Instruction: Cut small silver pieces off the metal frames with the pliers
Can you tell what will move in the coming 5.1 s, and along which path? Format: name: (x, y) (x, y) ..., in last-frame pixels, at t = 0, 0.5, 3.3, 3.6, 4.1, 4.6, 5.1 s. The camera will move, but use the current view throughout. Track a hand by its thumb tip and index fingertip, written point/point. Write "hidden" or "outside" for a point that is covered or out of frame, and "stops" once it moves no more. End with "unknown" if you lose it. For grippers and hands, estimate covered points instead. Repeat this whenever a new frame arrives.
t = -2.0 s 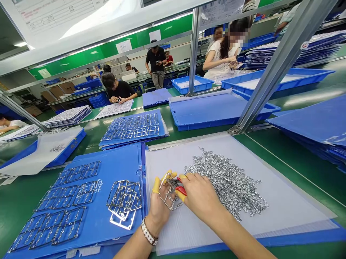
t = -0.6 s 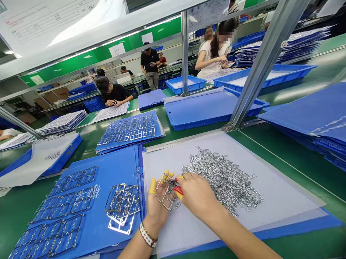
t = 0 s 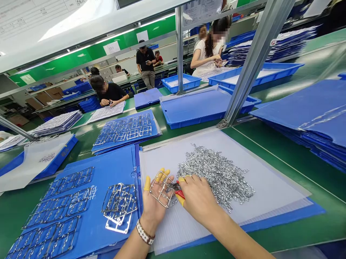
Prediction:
red-handled cutting pliers: (178, 190) (176, 189) hidden (178, 198) (175, 201) stops
silver metal grid frame: (79, 201) (79, 201) (125, 185) (165, 190) stops
left hand: (151, 175)/(162, 169) (149, 175)/(160, 169) (114, 175)/(132, 161) (158, 174)/(170, 169) stops

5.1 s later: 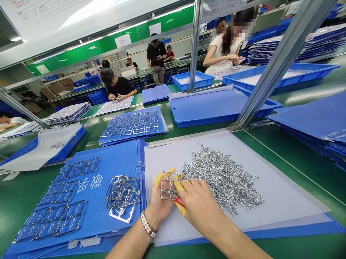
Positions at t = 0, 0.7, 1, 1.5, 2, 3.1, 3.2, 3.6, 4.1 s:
red-handled cutting pliers: (178, 198) (182, 191) (178, 187) (178, 186) (182, 186) (187, 191) (187, 197) (182, 199) (188, 182)
left hand: (163, 171)/(176, 169) (164, 172)/(175, 169) (164, 172)/(175, 170) (164, 173)/(175, 170) (163, 172)/(175, 170) (162, 172)/(176, 172) (161, 171)/(176, 171) (162, 172)/(175, 171) (177, 190)/(171, 169)
right hand: (179, 195)/(179, 190) (181, 190)/(179, 178) (180, 183)/(178, 176) (180, 184)/(178, 178) (186, 185)/(183, 176) (192, 190)/(188, 181) (191, 194)/(188, 184) (190, 196)/(186, 191) (182, 184)/(181, 183)

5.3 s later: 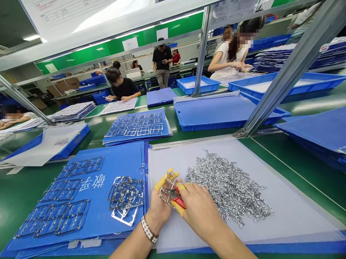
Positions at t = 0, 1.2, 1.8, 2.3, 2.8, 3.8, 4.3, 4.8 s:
red-handled cutting pliers: (177, 196) (180, 197) (181, 189) (188, 194) (186, 195) (202, 202) hidden hidden
silver metal grid frame: (169, 190) (170, 191) (171, 192) (170, 191) (168, 189) (178, 197) (133, 191) hidden
left hand: (166, 178)/(171, 169) (167, 178)/(171, 171) (167, 177)/(172, 172) (164, 177)/(172, 172) (163, 176)/(170, 170) (172, 181)/(177, 174) (134, 191)/(135, 174) (104, 167)/(103, 157)
right hand: (177, 198)/(177, 186) (181, 197)/(182, 191) (184, 188)/(184, 184) (189, 194)/(191, 188) (190, 195)/(190, 191) (201, 203)/(198, 191) unknown

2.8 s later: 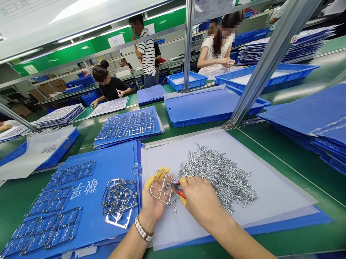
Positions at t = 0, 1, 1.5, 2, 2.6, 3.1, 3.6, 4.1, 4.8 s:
red-handled cutting pliers: (180, 190) (194, 195) hidden hidden (194, 193) (177, 199) (176, 199) (178, 193) (177, 189)
silver metal grid frame: (162, 186) (171, 193) (126, 193) hidden hidden hidden hidden hidden hidden
silver metal grid frame: (86, 170) (86, 170) (86, 170) (83, 172) (143, 189) (168, 187) stops
left hand: (156, 174)/(162, 168) (164, 179)/(169, 171) (127, 192)/(127, 175) (95, 171)/(94, 161) (128, 172)/(148, 162) (160, 171)/(173, 169) stops
right hand: (184, 190)/(183, 186) (193, 196)/(190, 185) unknown

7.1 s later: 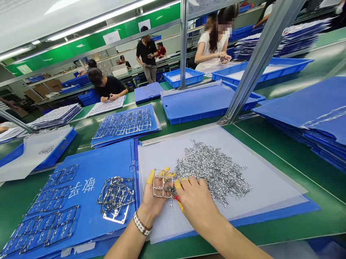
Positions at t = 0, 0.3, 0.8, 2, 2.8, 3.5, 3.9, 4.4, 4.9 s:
red-handled cutting pliers: (176, 195) (175, 194) (178, 177) (166, 187) (165, 189) (165, 187) (171, 180) stops
left hand: (155, 169)/(169, 168) (154, 169)/(168, 167) (174, 190)/(167, 168) (152, 169)/(161, 164) (154, 171)/(159, 165) (153, 171)/(160, 165) (154, 172)/(162, 167) stops
right hand: (182, 193)/(178, 187) (184, 192)/(179, 187) (169, 182)/(170, 179) (166, 188)/(166, 179) (167, 190)/(167, 184) (170, 187)/(167, 182) (173, 179)/(173, 174) stops

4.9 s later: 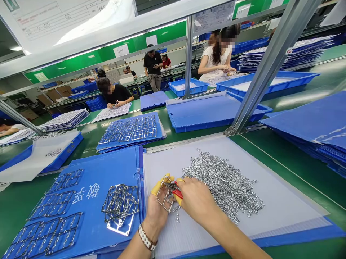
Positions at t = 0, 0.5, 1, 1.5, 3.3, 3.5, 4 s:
red-handled cutting pliers: (177, 190) (185, 197) (180, 194) (178, 205) (182, 204) (188, 202) (185, 211)
silver metal grid frame: (65, 233) (65, 233) (65, 233) (65, 233) (61, 237) (58, 224) (173, 196)
left hand: (162, 183)/(167, 176) (159, 180)/(168, 176) (159, 181)/(166, 176) (156, 181)/(164, 175) (76, 236)/(79, 206) (38, 223)/(71, 187) (164, 176)/(180, 175)
right hand: (181, 191)/(179, 187) (187, 198)/(187, 192) (186, 195)/(184, 193) (180, 206)/(179, 197) (183, 208)/(178, 193) (186, 205)/(180, 190) (185, 210)/(179, 194)

